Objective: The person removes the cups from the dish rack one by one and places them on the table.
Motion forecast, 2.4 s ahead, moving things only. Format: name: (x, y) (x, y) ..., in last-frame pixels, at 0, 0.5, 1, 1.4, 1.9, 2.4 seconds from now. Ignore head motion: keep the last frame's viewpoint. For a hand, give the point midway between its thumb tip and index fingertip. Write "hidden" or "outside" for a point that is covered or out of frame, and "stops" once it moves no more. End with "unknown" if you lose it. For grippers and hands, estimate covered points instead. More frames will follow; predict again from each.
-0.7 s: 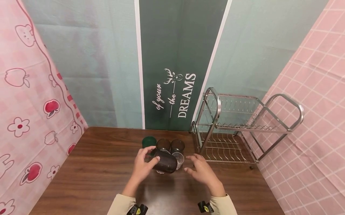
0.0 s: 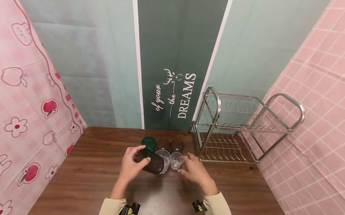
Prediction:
dark brown translucent cup: (150, 161) (142, 162) (141, 159) (143, 158) (145, 158) (146, 158)
right hand: (182, 166) (176, 166) (168, 165) (166, 163) stops

